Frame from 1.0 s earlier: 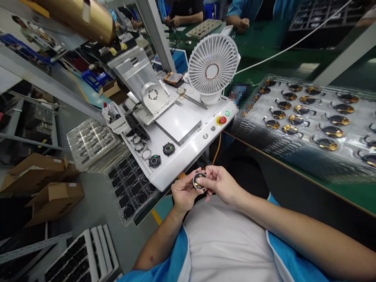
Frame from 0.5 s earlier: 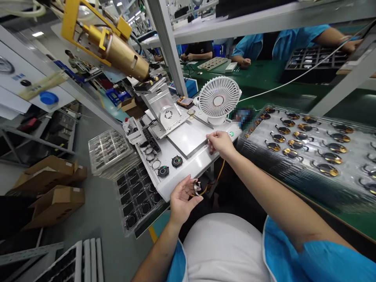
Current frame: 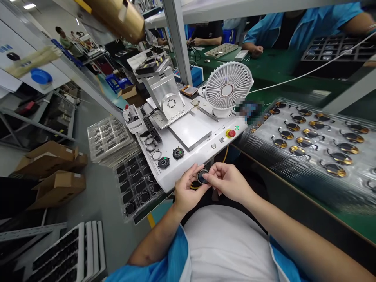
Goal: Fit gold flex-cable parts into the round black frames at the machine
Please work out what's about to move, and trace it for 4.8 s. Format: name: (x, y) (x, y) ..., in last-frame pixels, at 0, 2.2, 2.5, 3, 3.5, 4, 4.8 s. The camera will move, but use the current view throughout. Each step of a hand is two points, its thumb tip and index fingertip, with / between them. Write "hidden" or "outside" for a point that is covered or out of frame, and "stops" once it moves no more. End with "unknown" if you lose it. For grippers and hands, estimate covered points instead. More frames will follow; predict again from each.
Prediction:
round black frame: (149, 60) (149, 60) (163, 63) (164, 28) (239, 138) (233, 145) (219, 184)
round black frame: hidden (136, 182) (115, 181) (101, 101) (163, 68) (157, 56) (157, 56)
left hand: (208, 184)/(197, 163) (142, 184)/(140, 190) (125, 185)/(120, 179) (127, 119)/(126, 115) (180, 86)/(174, 76) (173, 121)/(166, 101) (218, 191)/(216, 175)
right hand: (201, 177)/(211, 181) (230, 99)/(233, 93) (174, 70)/(166, 65) (181, 58)/(183, 45) (240, 142)/(238, 135) (227, 149)/(231, 130) (217, 204)/(217, 174)

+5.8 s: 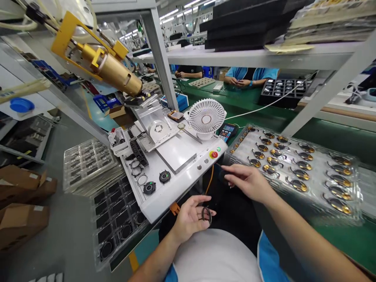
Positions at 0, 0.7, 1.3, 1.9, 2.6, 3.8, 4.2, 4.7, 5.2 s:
round black frame: (206, 215) (199, 218) (191, 217) (206, 221) (202, 219) (193, 214) (194, 213) (184, 202) (187, 204)
round display with gold flex cable: (223, 170) (203, 196) (199, 161) (201, 187) (202, 195) (193, 214) (194, 213) (185, 202) (187, 204)
left hand: (208, 226)/(206, 198) (200, 229)/(200, 197) (193, 228)/(188, 193) (212, 234)/(203, 200) (205, 232)/(198, 201) (195, 227)/(188, 202) (199, 225)/(190, 204) (187, 210)/(182, 194) (194, 214)/(181, 192)
right hand: (226, 175)/(219, 169) (207, 197)/(203, 201) (191, 151)/(199, 149) (199, 188)/(197, 187) (199, 195)/(204, 197) (190, 214)/(200, 204) (189, 214)/(201, 213) (186, 173)/(195, 175) (188, 184)/(197, 187)

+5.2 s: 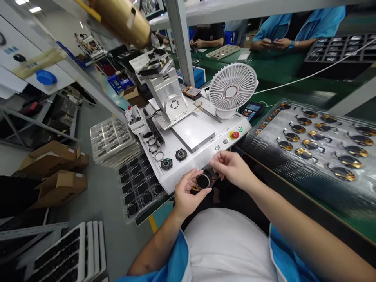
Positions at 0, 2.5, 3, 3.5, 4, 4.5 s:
round black frame: (154, 61) (154, 61) (164, 67) (216, 108) (238, 144) (242, 146)
round black frame: hidden (149, 189) (119, 167) (163, 66) (172, 69) (174, 68)
left hand: (210, 190)/(197, 169) (145, 191)/(146, 198) (122, 174)/(122, 184) (179, 65)/(162, 78) (169, 69)/(166, 79) (186, 104)/(175, 74)
right hand: (205, 162)/(214, 166) (226, 109)/(230, 108) (170, 76)/(165, 68) (219, 121)/(217, 112) (236, 149)/(233, 145) (239, 149)/(237, 141)

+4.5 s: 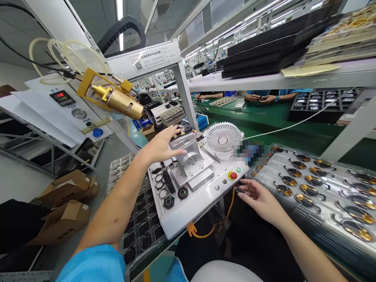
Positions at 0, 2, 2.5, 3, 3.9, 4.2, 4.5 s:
round black frame: (239, 188) (216, 237) (223, 239) (205, 234) (221, 248) (222, 250) (211, 239)
round display with gold flex cable: hidden (281, 147) (231, 217) (216, 181) (220, 211) (221, 215) (220, 219)
left hand: (187, 153)/(181, 131) (217, 245)/(215, 228) (220, 251)/(229, 216) (203, 239)/(208, 213) (231, 274)/(219, 225) (227, 268)/(225, 229) (217, 256)/(208, 220)
right hand: (238, 191)/(238, 182) (279, 145)/(278, 147) (235, 219)/(229, 222) (209, 168)/(216, 170) (217, 211)/(220, 213) (215, 220)/(222, 216) (216, 219)/(223, 222)

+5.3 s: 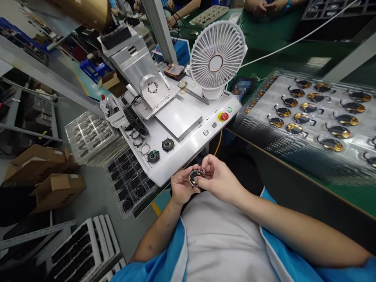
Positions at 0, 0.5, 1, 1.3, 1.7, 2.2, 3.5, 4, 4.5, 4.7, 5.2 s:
round black frame: (197, 177) (196, 176) (199, 176) (191, 169) (191, 173) (195, 168) hidden hidden hidden hidden hidden
round black frame: (116, 36) (116, 36) (116, 36) (116, 36) (116, 36) (116, 36) (116, 36) (116, 36) (116, 36) (121, 33) outside
round display with gold flex cable: (197, 177) (196, 176) (199, 176) (191, 169) (192, 173) (195, 168) hidden hidden hidden hidden hidden
round black frame: hidden hidden hidden hidden hidden hidden hidden (137, 200) (131, 189) (124, 173) (114, 65)
left hand: (200, 191)/(190, 169) (199, 189)/(190, 167) (204, 189)/(193, 170) (195, 177)/(186, 162) (199, 182)/(187, 161) (202, 176)/(191, 156) (175, 207)/(160, 209) (146, 203)/(143, 200) (128, 193)/(129, 199) (115, 182)/(121, 186) (111, 51)/(113, 67)
right hand: (194, 180)/(203, 169) (192, 177)/(203, 168) (192, 178)/(206, 177) (186, 170)/(198, 165) (192, 112)/(204, 116) (193, 169)/(201, 171) unknown

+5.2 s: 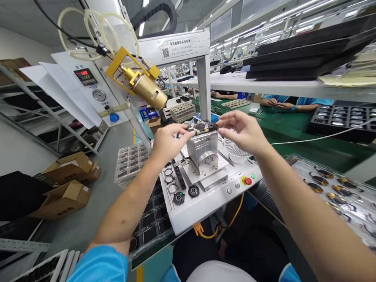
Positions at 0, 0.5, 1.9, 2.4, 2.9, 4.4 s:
round black frame: (215, 125) (256, 188) (238, 226) (233, 236) (232, 243) (224, 233)
round black frame: (183, 131) (204, 125) stops
round display with gold flex cable: hidden hidden hidden (351, 181) (323, 168) (240, 197)
left hand: (193, 133)/(189, 137) (223, 138)/(206, 131) (232, 237)/(231, 221) (236, 246)/(232, 227) (238, 255)/(233, 236) (223, 239)/(225, 217)
right hand: (216, 131)/(218, 121) (255, 190)/(254, 188) (238, 236)/(237, 207) (286, 190)/(284, 186) (310, 162)/(321, 168) (232, 190)/(236, 194)

